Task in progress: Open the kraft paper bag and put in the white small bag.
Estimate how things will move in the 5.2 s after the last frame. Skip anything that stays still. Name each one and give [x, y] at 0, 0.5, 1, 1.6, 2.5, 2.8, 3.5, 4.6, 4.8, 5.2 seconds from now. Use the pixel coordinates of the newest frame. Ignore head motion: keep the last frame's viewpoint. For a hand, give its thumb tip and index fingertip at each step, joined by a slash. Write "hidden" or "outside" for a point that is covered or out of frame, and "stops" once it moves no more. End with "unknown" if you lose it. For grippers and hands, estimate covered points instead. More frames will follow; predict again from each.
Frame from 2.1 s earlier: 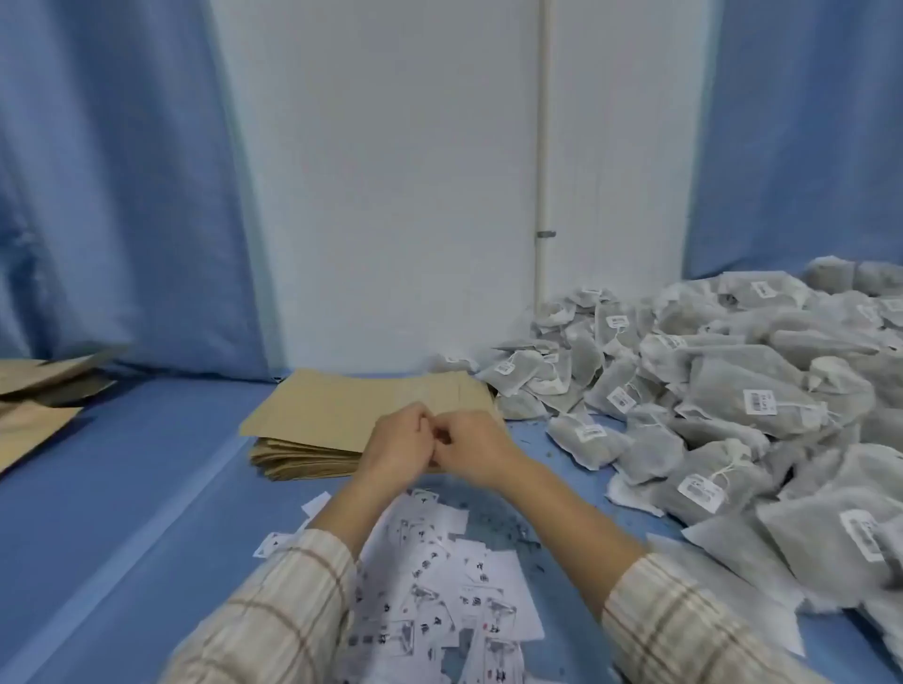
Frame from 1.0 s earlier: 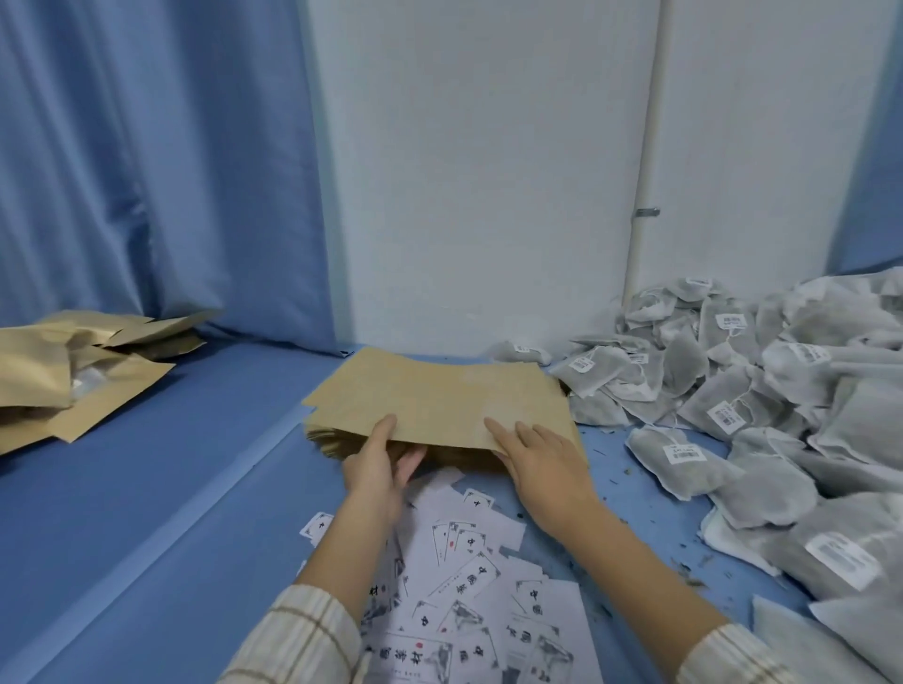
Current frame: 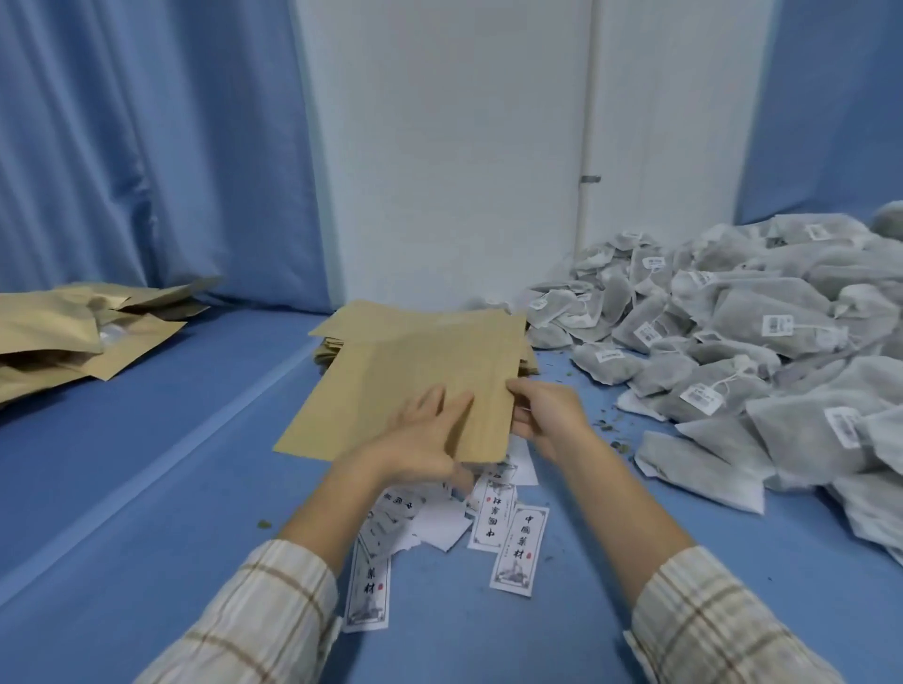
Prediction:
kraft paper bag: [409, 392] [407, 401] [419, 407] [428, 410] [456, 417] [437, 404] [457, 409] [493, 425] [491, 434] [489, 434]
left hand: [470, 485]/[471, 391] [506, 373]/[473, 386] [495, 370]/[485, 398] [483, 386]/[480, 396] [541, 365]/[529, 382] [519, 368]/[525, 343] [518, 365]/[523, 356] [563, 372]/[567, 369] [566, 385]/[569, 380] [565, 382]/[569, 381]
right hand: [507, 388]/[502, 390] [496, 406]/[494, 403] [503, 404]/[494, 401] [544, 407]/[531, 431] unknown

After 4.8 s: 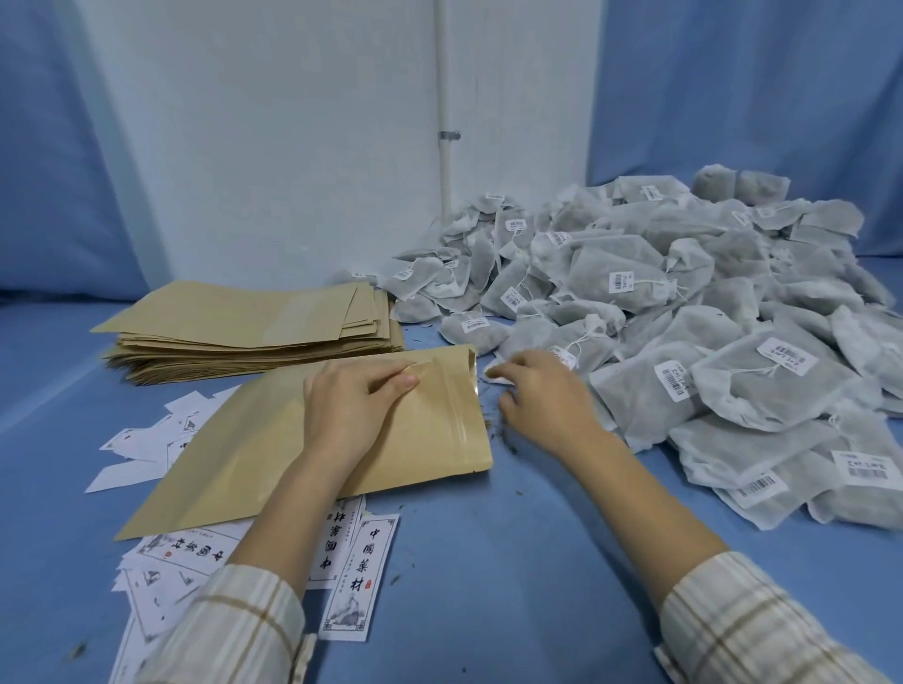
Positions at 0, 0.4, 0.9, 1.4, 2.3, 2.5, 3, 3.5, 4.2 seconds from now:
kraft paper bag: [322, 437] [320, 437] [327, 434] [297, 441] [292, 438] [293, 438] [289, 439] [315, 434] [313, 431]
white sachet with barcode tag: [578, 353] [559, 345] [520, 383] hidden hidden hidden hidden hidden hidden
small white sachet: [525, 336] [525, 336] [525, 336] [509, 348] hidden hidden hidden hidden hidden
small white sachet: [501, 374] [501, 374] [501, 374] [506, 368] [513, 359] [515, 353] [471, 366] hidden hidden
left hand: [414, 364]/[419, 358] [413, 361]/[418, 359] [414, 354]/[417, 345] [389, 350]/[391, 342] [389, 348]/[389, 342] [386, 347]/[388, 340] [384, 342]/[387, 335] [405, 348]/[405, 341] [401, 350]/[402, 342]
right hand: [502, 386]/[489, 367] [535, 330]/[539, 327] [459, 402]/[460, 425] [511, 368]/[539, 341] [520, 339]/[516, 321] [509, 353]/[519, 349] [453, 358]/[453, 350] [422, 382]/[415, 379] [525, 360]/[519, 350]

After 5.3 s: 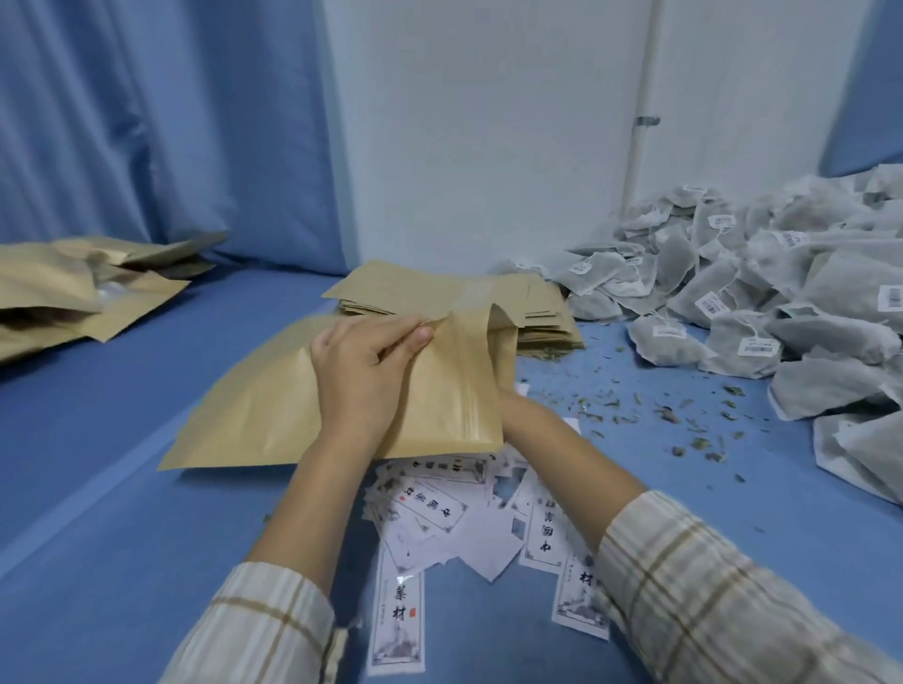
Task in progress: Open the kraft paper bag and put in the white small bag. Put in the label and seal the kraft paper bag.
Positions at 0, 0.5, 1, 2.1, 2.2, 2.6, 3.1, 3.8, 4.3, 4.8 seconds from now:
kraft paper bag: [353, 395] [316, 421] [316, 423] [422, 410] [431, 395] [443, 331] [508, 309] [557, 251] [583, 202] [644, 213]
left hand: [428, 322]/[432, 315] [388, 345]/[393, 336] [393, 346]/[399, 335] [542, 485]/[533, 341] [511, 443]/[530, 340] [459, 341]/[493, 296] [481, 306]/[498, 292] [429, 156]/[441, 161] outside/[467, 64] [601, 35]/[598, 81]
right hand: [443, 375]/[425, 400] [483, 422]/[505, 416] [517, 386]/[531, 404] unknown

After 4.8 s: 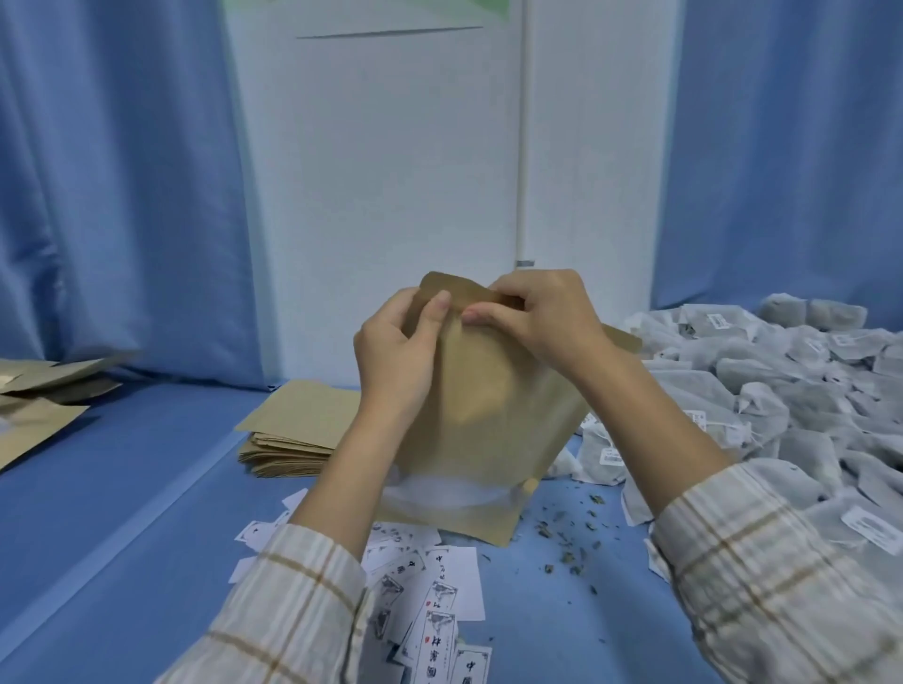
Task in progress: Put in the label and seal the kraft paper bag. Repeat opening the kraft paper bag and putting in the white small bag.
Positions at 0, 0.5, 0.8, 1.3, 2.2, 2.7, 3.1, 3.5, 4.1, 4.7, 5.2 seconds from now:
kraft paper bag: [480, 409] [480, 423] [461, 420] [471, 425] [421, 436] [434, 441] [423, 430] [383, 373] [379, 358] outside outside
left hand: [440, 293]/[435, 333] [445, 326]/[443, 365] [393, 314]/[381, 366] [401, 319]/[378, 371] [359, 364]/[349, 368] [377, 370]/[367, 376] [349, 374]/[344, 376] [264, 365]/[258, 357] [216, 439]/[280, 461] [186, 444]/[223, 439] [311, 450]/[322, 455]
right hand: [460, 309]/[484, 315] [446, 335]/[468, 340] [473, 334]/[536, 346] [439, 337]/[495, 336] [481, 374]/[493, 364] [421, 364]/[426, 352] [482, 377]/[509, 373] [475, 417]/[477, 372] [411, 386]/[414, 381] [157, 422]/[173, 426] [317, 452]/[343, 430]

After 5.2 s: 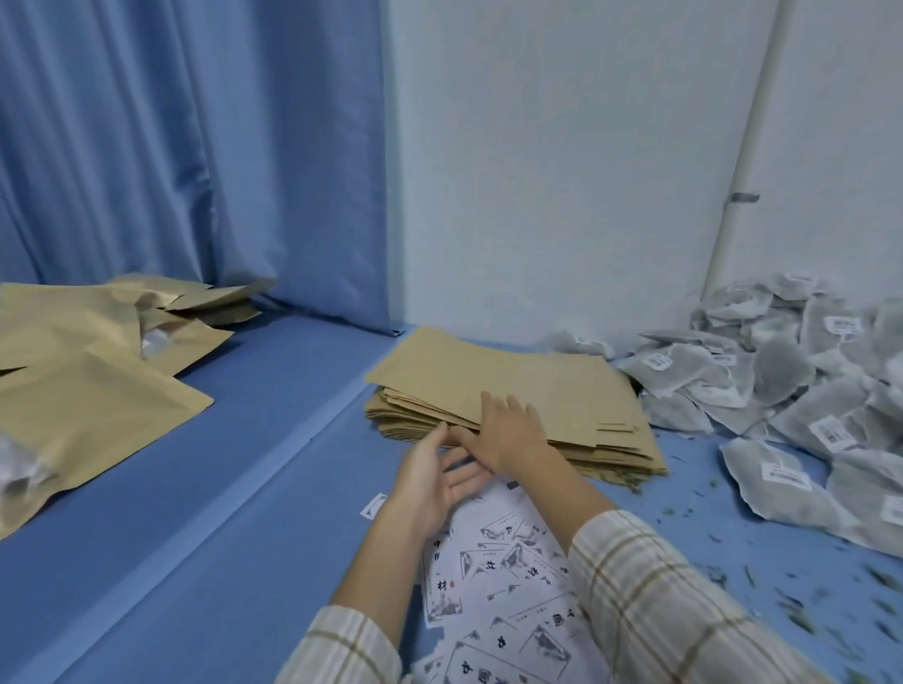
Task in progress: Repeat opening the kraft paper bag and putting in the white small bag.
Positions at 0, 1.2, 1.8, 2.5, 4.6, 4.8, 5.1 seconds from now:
kraft paper bag: [487, 385] outside outside outside [650, 675] [647, 656] outside
left hand: [452, 423]/[461, 429] [478, 553]/[547, 446] [744, 568]/[680, 518] [675, 541]/[684, 593] [808, 591]/[805, 603] [739, 592]/[757, 547] [790, 593]/[800, 582]
right hand: [454, 423]/[482, 398] [679, 470]/[653, 481] [696, 601]/[715, 617] [700, 601]/[697, 605] unknown

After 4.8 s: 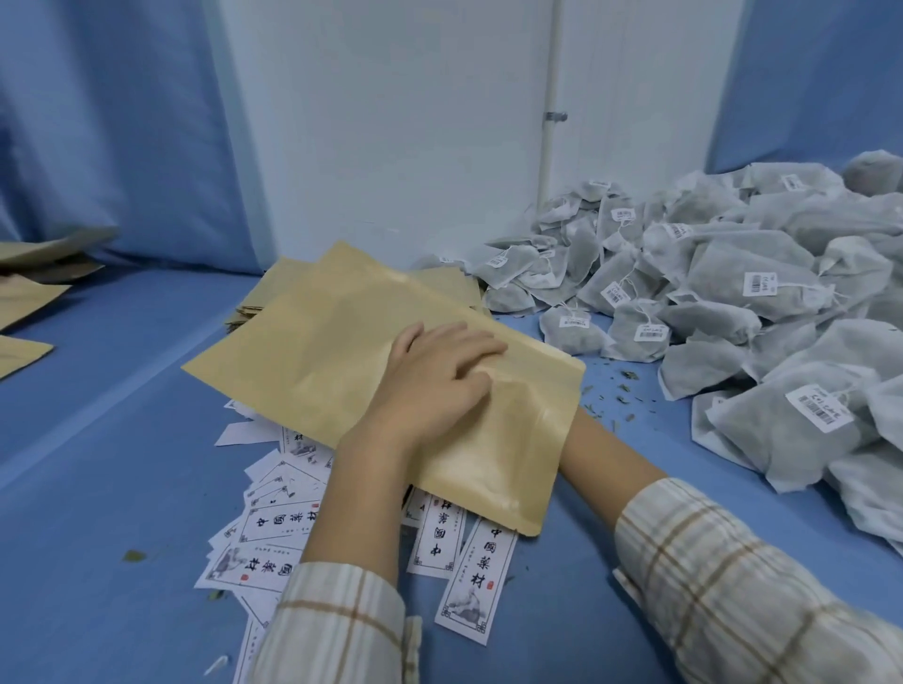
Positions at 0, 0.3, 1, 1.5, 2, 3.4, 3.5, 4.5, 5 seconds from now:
kraft paper bag: [395, 378] [448, 388] [498, 411] [495, 413] [539, 403] [512, 408] [483, 406] [501, 400] [431, 407]
white sachet with barcode tag: [790, 426] [790, 426] [812, 406] [746, 366] hidden hidden hidden hidden hidden
left hand: [494, 364]/[514, 339] [521, 353]/[530, 348] [585, 350]/[590, 338] [581, 354]/[589, 343] [607, 357]/[627, 343] [587, 353]/[606, 339] [565, 344]/[579, 332] [574, 347]/[584, 331] [514, 337]/[517, 326]

